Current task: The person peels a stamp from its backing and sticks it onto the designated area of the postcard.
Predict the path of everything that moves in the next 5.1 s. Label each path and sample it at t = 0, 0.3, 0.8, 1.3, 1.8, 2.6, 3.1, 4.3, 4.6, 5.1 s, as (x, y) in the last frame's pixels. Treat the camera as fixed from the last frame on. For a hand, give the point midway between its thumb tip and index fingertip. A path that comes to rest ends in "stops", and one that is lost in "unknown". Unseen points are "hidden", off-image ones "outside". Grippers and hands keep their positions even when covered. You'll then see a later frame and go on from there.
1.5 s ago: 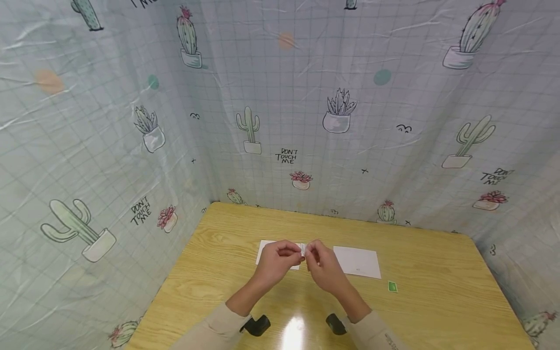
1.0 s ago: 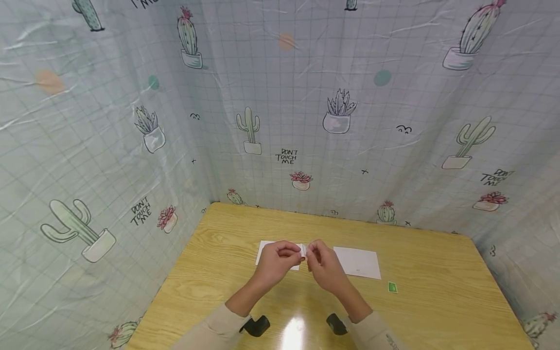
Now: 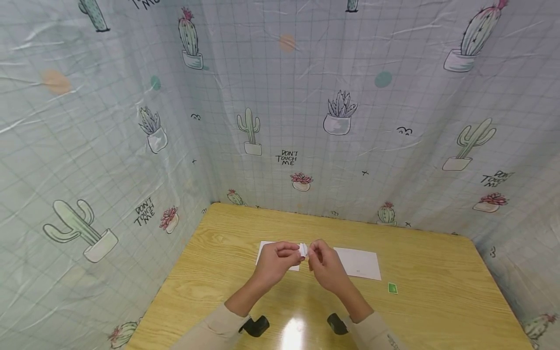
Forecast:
small white backing paper: (305, 250) (306, 249) (306, 248) (308, 248) (310, 249) (313, 254) (314, 259) (294, 274) stops
right hand: (306, 254) (307, 254) (307, 253) (309, 253) (311, 254) (314, 259) (316, 263) (315, 258) (311, 255) (306, 255)

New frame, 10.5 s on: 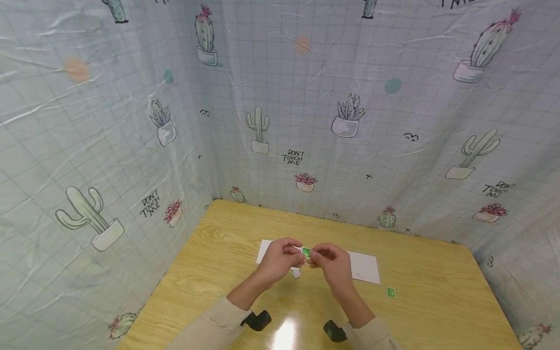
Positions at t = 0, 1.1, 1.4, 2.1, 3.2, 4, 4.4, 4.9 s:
left hand: (302, 252) (300, 249) (299, 248) (294, 244) (266, 249) (258, 250) (261, 251) unknown

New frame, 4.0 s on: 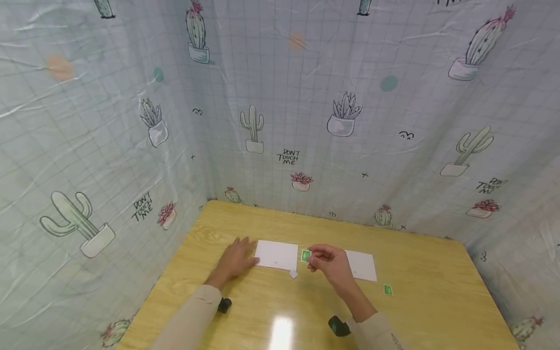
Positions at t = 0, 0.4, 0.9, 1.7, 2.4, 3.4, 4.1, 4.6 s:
green stamp with white back: (306, 256) (305, 256) (298, 253) (299, 248) (297, 244) stops
right hand: (307, 256) (305, 255) (298, 252) (298, 247) stops

